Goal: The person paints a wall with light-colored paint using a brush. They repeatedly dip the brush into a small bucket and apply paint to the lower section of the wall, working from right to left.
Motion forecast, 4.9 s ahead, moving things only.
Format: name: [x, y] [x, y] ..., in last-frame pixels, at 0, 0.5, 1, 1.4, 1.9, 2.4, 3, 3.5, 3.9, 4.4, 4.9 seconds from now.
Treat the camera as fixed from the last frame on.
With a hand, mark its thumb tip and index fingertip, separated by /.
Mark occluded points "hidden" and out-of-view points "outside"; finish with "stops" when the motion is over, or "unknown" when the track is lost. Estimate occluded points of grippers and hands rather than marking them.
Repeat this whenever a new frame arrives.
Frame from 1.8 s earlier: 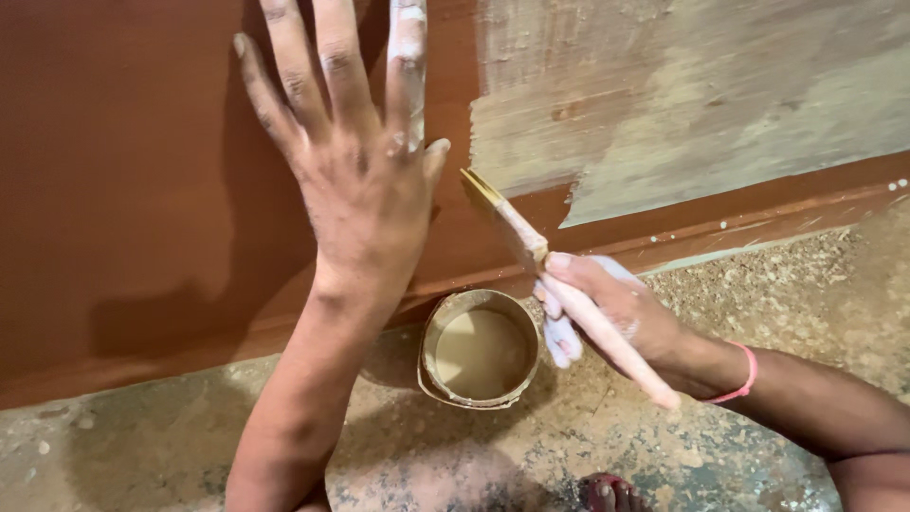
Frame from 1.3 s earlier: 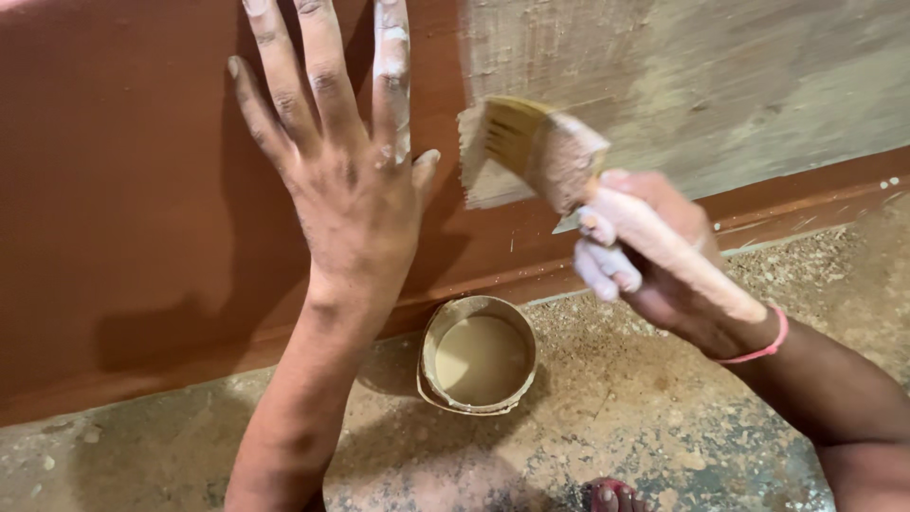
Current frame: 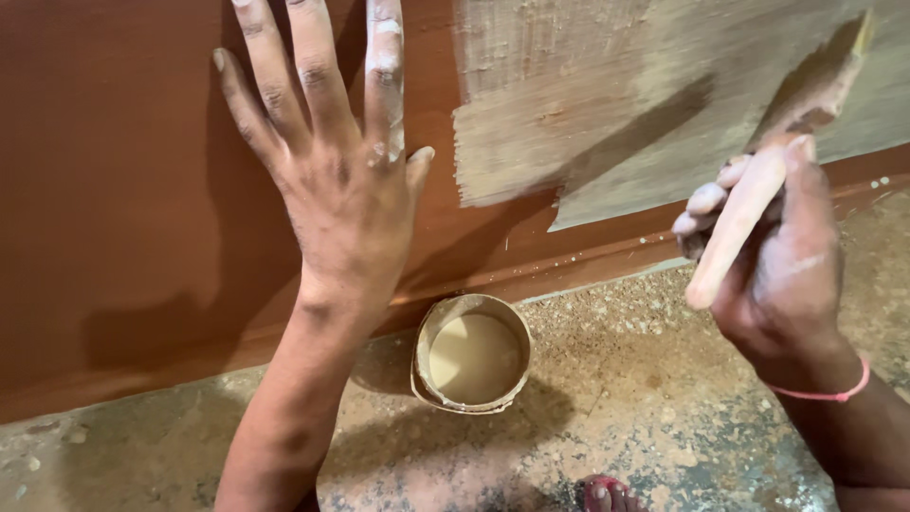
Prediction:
flat paintbrush with pale handle: [781, 148] [611, 222] [780, 177] [631, 218] [626, 238] [603, 270] [508, 350] [467, 341] [499, 335] [539, 327] [559, 328]
left hand: [434, 149]/[385, 2] [433, 145]/[382, 14] [423, 143]/[378, 21] [419, 146]/[379, 23] [403, 139]/[376, 22] [398, 142]/[374, 26] [430, 145]/[382, 42] unknown
right hand: [803, 154]/[739, 189] [644, 199]/[619, 239] [806, 171]/[749, 212] [642, 210]/[616, 245] [643, 225]/[626, 257] [605, 282]/[599, 318] [535, 366]/[542, 360] [485, 352]/[471, 349] [496, 366]/[499, 345] [584, 322]/[546, 322] [594, 332]/[581, 325]

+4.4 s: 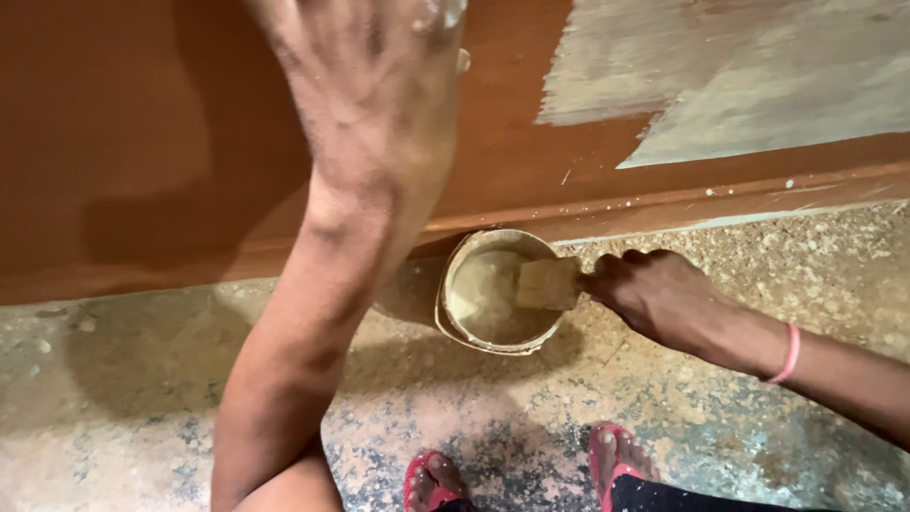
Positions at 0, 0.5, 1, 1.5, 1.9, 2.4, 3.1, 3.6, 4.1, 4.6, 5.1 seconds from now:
flat paintbrush with pale handle: [572, 283] [596, 287] [588, 285] [602, 293] [599, 295] [585, 305] [582, 286] [590, 291] [620, 289] [615, 258] [598, 230]
left hand: [479, 55]/outside [460, 55]/outside [456, 33]/outside [439, 38]/outside [427, 58]/outside [435, 40]/outside [443, 39]/outside [438, 47]/outside [445, 46]/outside [443, 44]/outside [441, 55]/outside
right hand: [623, 283]/[579, 279] [634, 294]/[620, 286] [648, 298]/[605, 286] [644, 306]/[615, 292] [635, 295]/[622, 294] [607, 303]/[595, 303] [612, 296]/[593, 283] [618, 307]/[616, 299] [645, 308]/[634, 278] [634, 257]/[611, 286] [601, 223]/[594, 266]

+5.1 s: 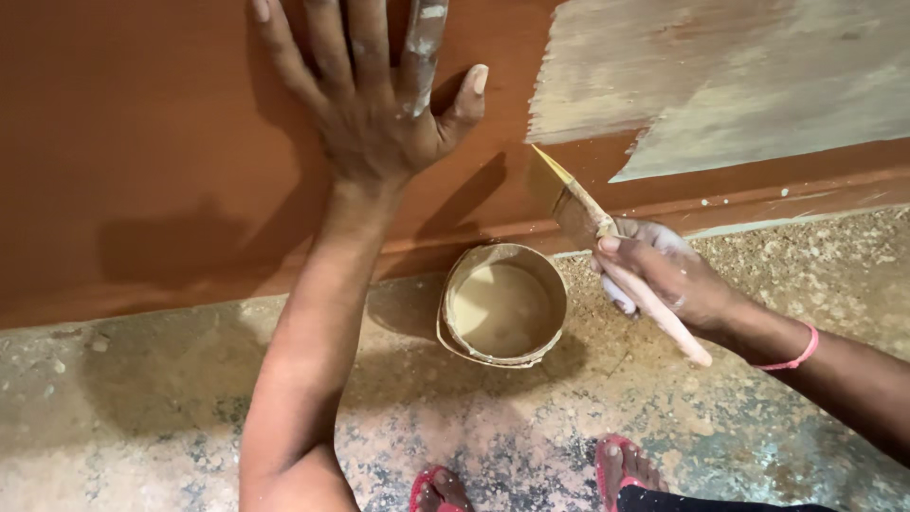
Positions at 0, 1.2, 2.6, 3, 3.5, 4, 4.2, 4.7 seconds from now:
flat paintbrush with pale handle: [606, 247] [712, 213] [688, 247] [583, 246] [743, 237] [552, 260] [538, 272] [602, 233]
right hand: [608, 241]/[603, 283] [723, 199]/[709, 240] [692, 237]/[674, 264] [594, 240]/[587, 263] [749, 234]/[721, 249] [560, 253]/[549, 271] [540, 268]/[538, 299] [606, 222]/[599, 246]

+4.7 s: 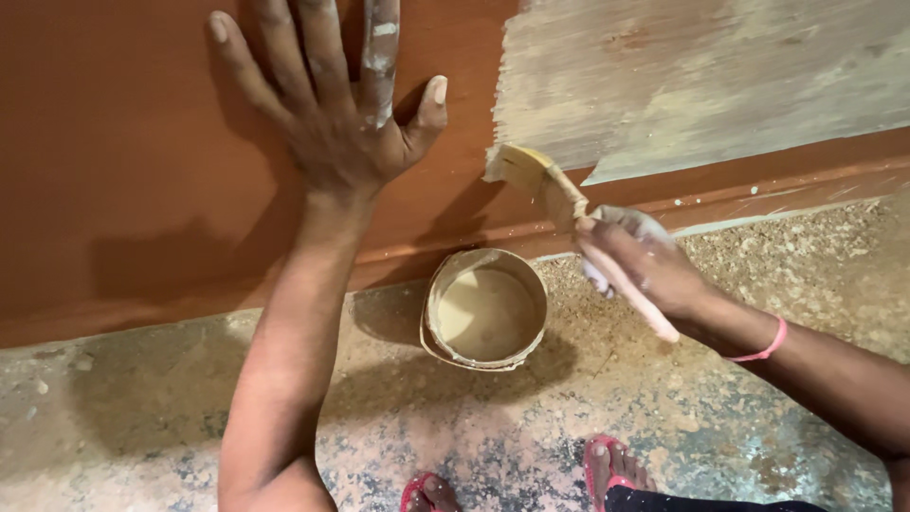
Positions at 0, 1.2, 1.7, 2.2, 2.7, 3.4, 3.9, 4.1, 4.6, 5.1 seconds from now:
flat paintbrush with pale handle: [582, 235] [543, 265] [632, 243] [652, 256] [529, 280] [707, 237] [612, 265] [690, 226] [730, 205] [666, 209]
left hand: [416, 86]/outside [414, 87]/[370, 3] [411, 101]/[378, 8] [415, 90]/outside [409, 87]/outside [413, 85]/outside [402, 84]/outside stops
right hand: [584, 225]/[580, 248] [548, 263]/[547, 287] [647, 235]/[630, 257] [656, 258]/[639, 264] [533, 274]/[528, 291] [711, 237]/[689, 248] [623, 259]/[616, 280] [696, 222]/[674, 238] [741, 202]/[716, 211] [681, 209]/[656, 229]

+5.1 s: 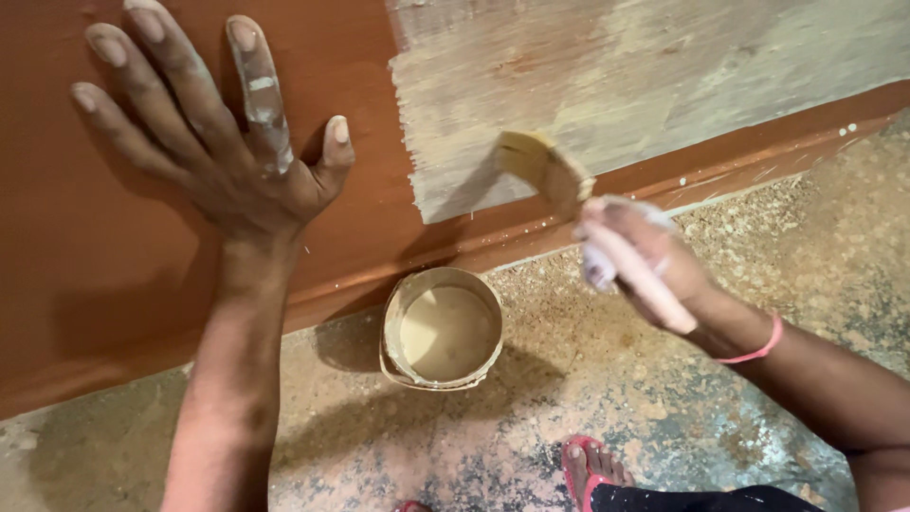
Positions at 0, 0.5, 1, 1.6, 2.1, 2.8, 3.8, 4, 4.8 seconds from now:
flat paintbrush with pale handle: [587, 218] [709, 184] [520, 258] [673, 208] [504, 285] [556, 224] [575, 228] [653, 213] [484, 266]
left hand: [312, 124]/[235, 28] [313, 127]/[237, 29] [313, 127]/[234, 30] [314, 133]/[249, 38] [317, 129]/[250, 40] [317, 138]/[254, 55] [316, 132]/[256, 48] [306, 136]/[244, 60] [310, 137]/[249, 60]
right hand: [600, 217]/[581, 237] [715, 184]/[690, 191] [533, 249]/[522, 276] [680, 200]/[662, 214] [514, 282]/[511, 307] [566, 209]/[555, 235] [588, 217]/[573, 238] [668, 199]/[652, 214] [491, 264]/[489, 287]

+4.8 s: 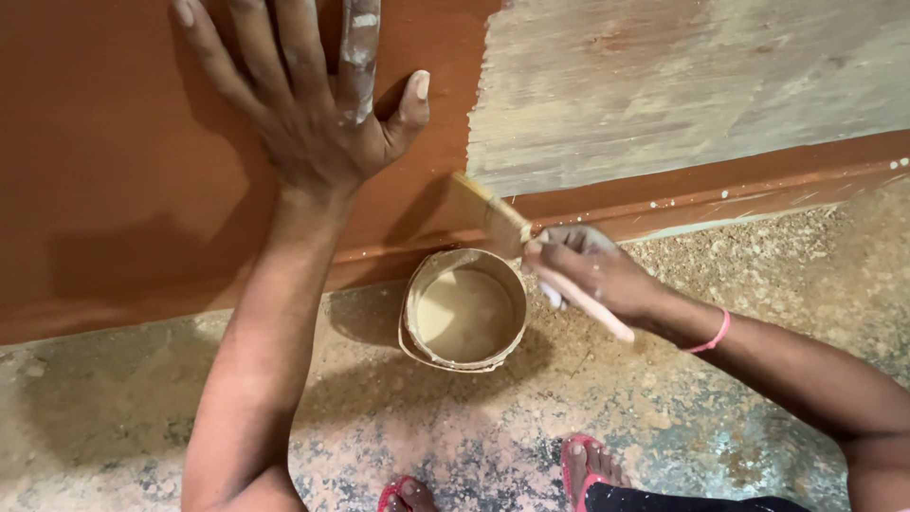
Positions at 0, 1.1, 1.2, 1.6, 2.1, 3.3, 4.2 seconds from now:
flat paintbrush with pale handle: [532, 252] [520, 260] [539, 251] [632, 265] [536, 267] [620, 144] [668, 146]
left hand: [390, 95]/[357, 1] [392, 102]/[360, 18] [393, 101]/[361, 18] [393, 102]/[360, 20] [395, 92]/[361, 2] [402, 80]/outside [395, 82]/outside
right hand: [541, 250]/[534, 273] [525, 256]/[518, 280] [545, 244]/[532, 266] [640, 261]/[619, 280] [544, 264]/[540, 286] [662, 134]/[631, 168] [715, 141]/[680, 161]

